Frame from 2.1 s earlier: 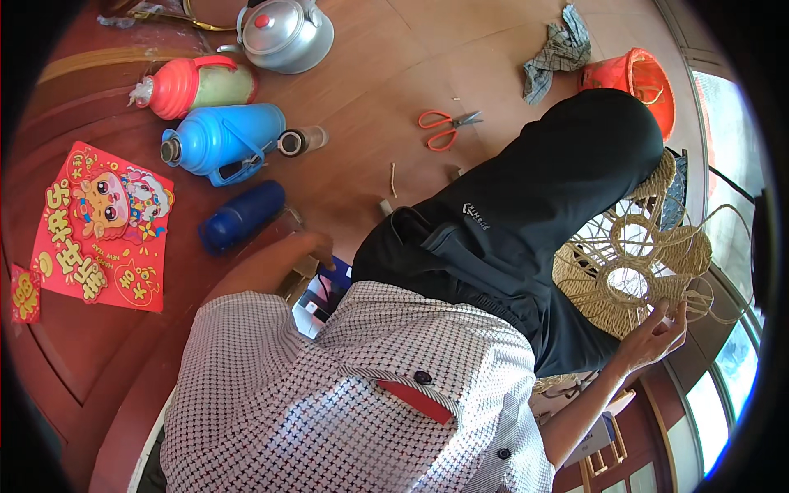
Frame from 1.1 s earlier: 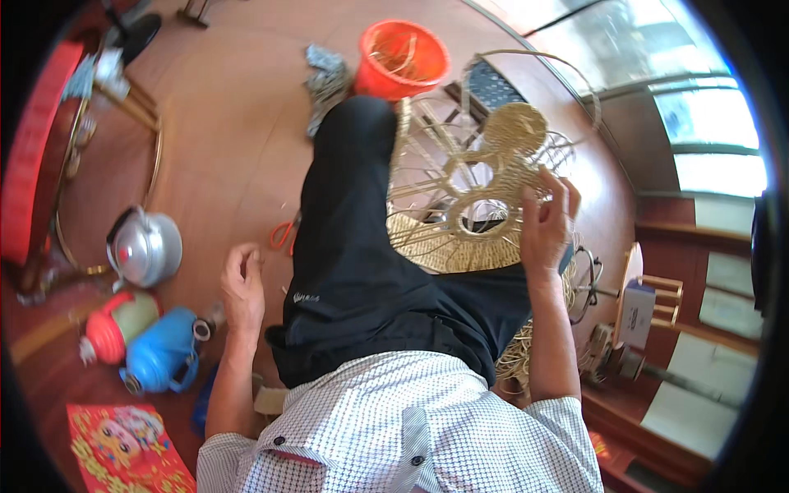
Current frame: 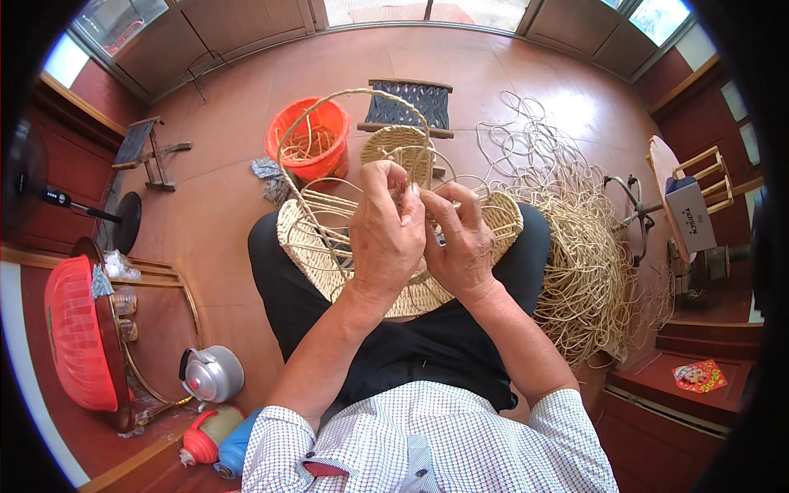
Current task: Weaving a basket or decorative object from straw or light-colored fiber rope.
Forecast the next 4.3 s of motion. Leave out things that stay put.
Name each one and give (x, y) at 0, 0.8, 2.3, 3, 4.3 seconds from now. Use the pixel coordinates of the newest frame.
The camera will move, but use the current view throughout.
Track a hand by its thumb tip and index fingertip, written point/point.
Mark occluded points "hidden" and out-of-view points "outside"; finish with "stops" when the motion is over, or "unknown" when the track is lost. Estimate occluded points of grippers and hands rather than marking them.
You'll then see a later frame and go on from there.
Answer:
woven straw basket on wire frame: (397, 232) (400, 231) (399, 229) (395, 229) (374, 221)
straw rope strand: (339, 95) (371, 164) (230, 165) (211, 153) hidden
left hand: (412, 188)/(397, 178) (352, 198)/(359, 174) (142, 143)/(162, 155) (116, 120)/(157, 104) (310, 156)/(311, 149)
right hand: (422, 219)/(424, 193) (415, 219)/(417, 196) (390, 236)/(384, 188) (381, 232)/(383, 187) (521, 386)/(523, 383)

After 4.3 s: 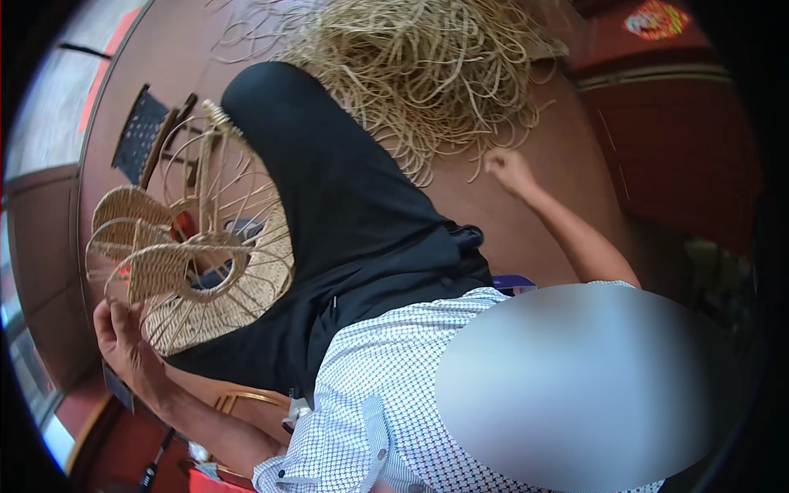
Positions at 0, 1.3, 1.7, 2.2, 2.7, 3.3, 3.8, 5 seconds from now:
woven straw basket on wire frame: (191, 253) (178, 259) (178, 259) (175, 261) (177, 260) (174, 264) stops
open purple and white cardboard box: (513, 286) (501, 296) (491, 261) (500, 211) stops
black power adapter with cable: hidden hidden (462, 251) (462, 208) stops
left hand: (115, 306)/(113, 297) (105, 317)/(106, 309) (106, 320)/(106, 311) (106, 323)/(107, 318) (102, 319)/(108, 316) (101, 324)/(104, 318) stops
right hand: (487, 169)/(487, 164) (484, 273)/(483, 282) (484, 228)/(483, 234) (480, 178)/(478, 188) (532, 210)/(526, 213) (502, 207)/(517, 188) (501, 203)/(512, 188) (466, 224)/(477, 209)

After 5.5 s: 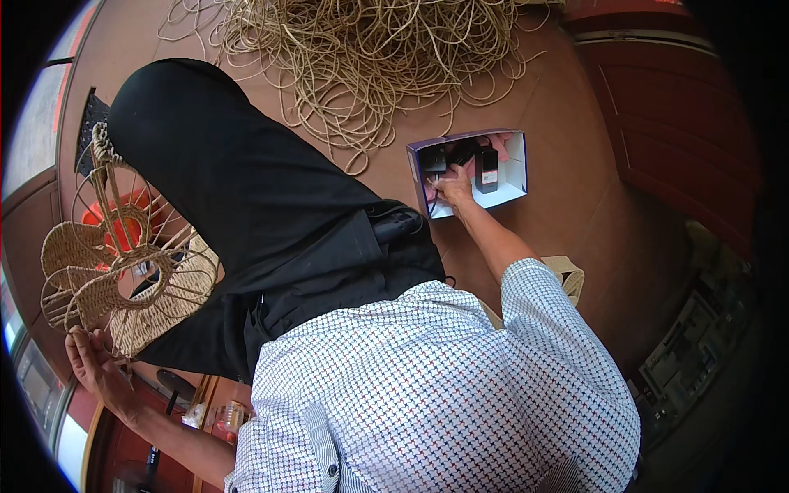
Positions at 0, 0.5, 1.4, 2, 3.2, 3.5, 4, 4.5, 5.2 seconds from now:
black power adapter with cable: (434, 164) (438, 162) (447, 149) (447, 150) (438, 155) stops
right hand: (434, 185)/(450, 165) (433, 169)/(442, 158) (449, 151)/(447, 153) (451, 151)/(447, 152) (442, 157)/(444, 160) (442, 159)/(447, 161) (438, 154)/(435, 147) (427, 154)/(427, 152) (427, 148)/(425, 144)

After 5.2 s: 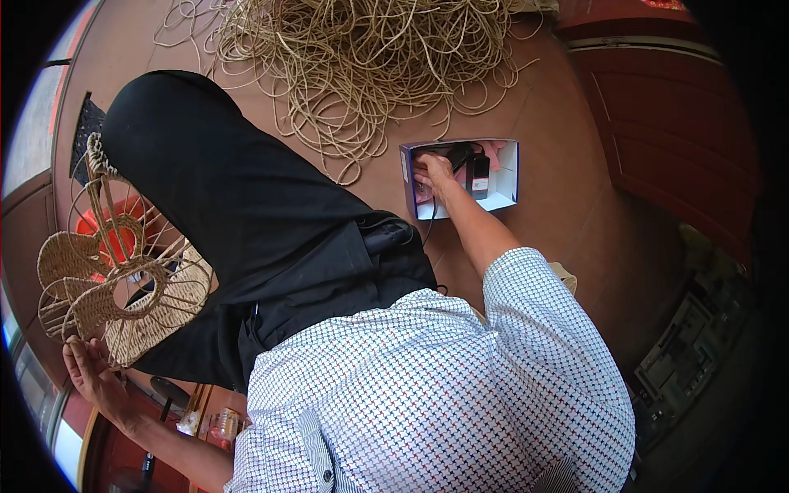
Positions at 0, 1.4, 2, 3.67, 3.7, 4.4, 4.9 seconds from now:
woven straw basket on wire frame: (121, 274) (117, 270) (107, 298) (103, 292) (103, 294) (100, 304) (105, 291)
straw rope strand: hidden (73, 341) (146, 367) (112, 336) (113, 335) (101, 361) (119, 346)
left hand: (77, 350)/(73, 340) (91, 376)/(109, 372) (162, 450)/(179, 450) (75, 350)/(74, 310) (73, 340)/(72, 304) (115, 387)/(105, 360) (118, 390)/(111, 360)
right hand: (417, 157)/(416, 154) (350, 58)/(341, 45) (111, 308)/(94, 319) (96, 306)/(87, 300) (97, 307)/(87, 301) (104, 319)/(99, 328) (108, 326)/(104, 331)

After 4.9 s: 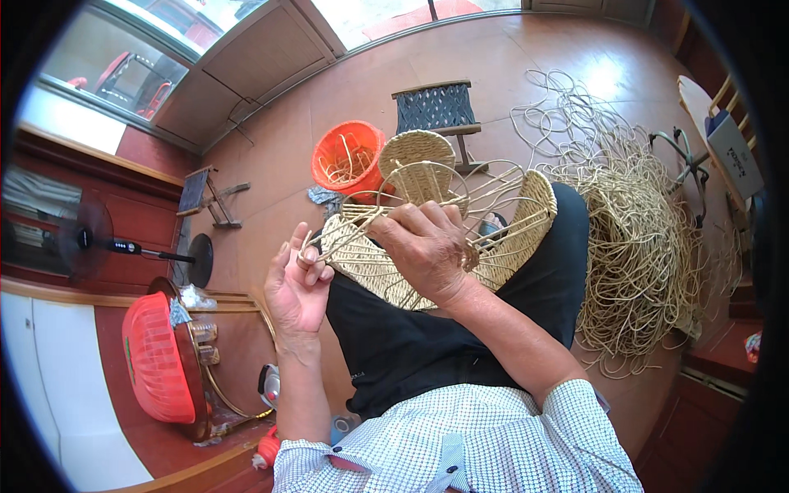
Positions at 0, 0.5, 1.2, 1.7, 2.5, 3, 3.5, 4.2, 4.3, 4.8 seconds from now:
straw rope strand: (335, 238) (335, 230) (311, 253) (373, 229) (378, 204) (377, 201) (379, 235) (379, 224) (381, 222) (363, 204)
left hand: (282, 244)/(303, 226) (274, 234)/(305, 222) (296, 259)/(291, 245) (403, 205)/(397, 205) (420, 212)/(415, 204) (423, 209)/(413, 203) (447, 227)/(433, 189) (438, 223)/(434, 193) (434, 223)/(432, 197) (427, 214)/(429, 203)
right hand: (384, 233)/(382, 231) (384, 235)/(376, 230) (405, 215)/(408, 208) (438, 198)/(437, 185) (428, 197)/(426, 148) (427, 189)/(430, 157) (443, 188)/(440, 162) (458, 187)/(444, 163) (461, 186)/(452, 164) (462, 187)/(472, 165)

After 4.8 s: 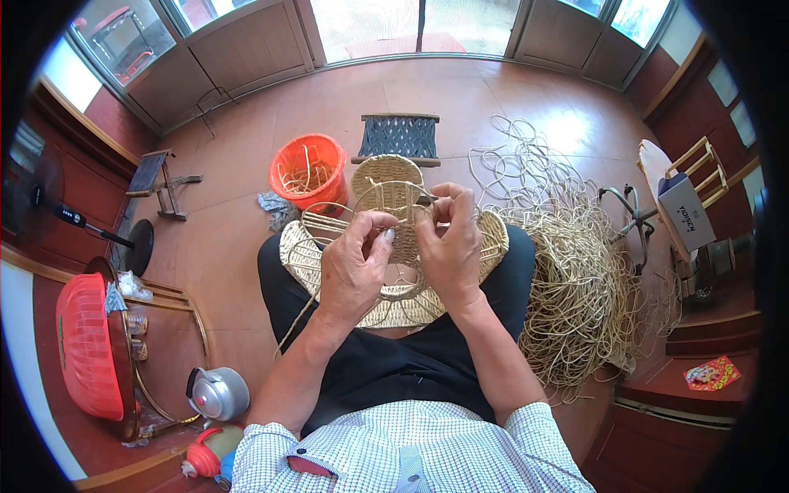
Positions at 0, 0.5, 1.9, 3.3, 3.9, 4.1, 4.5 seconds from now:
straw rope strand: (327, 216) (329, 214) (461, 211) (429, 211) (422, 221) (403, 230) (346, 238)
left hand: (387, 235)/(390, 225) (375, 236)/(372, 219) (434, 227)/(431, 221) (430, 222)/(424, 218) (417, 247)/(409, 242) (383, 248)/(372, 250) (308, 245)/(302, 257)
right hand: (424, 215)/(437, 196) (444, 215)/(451, 205) (508, 223)/(519, 212) (446, 228)/(441, 194) (435, 223)/(444, 194) (436, 225)/(444, 200) (425, 243)/(414, 223)

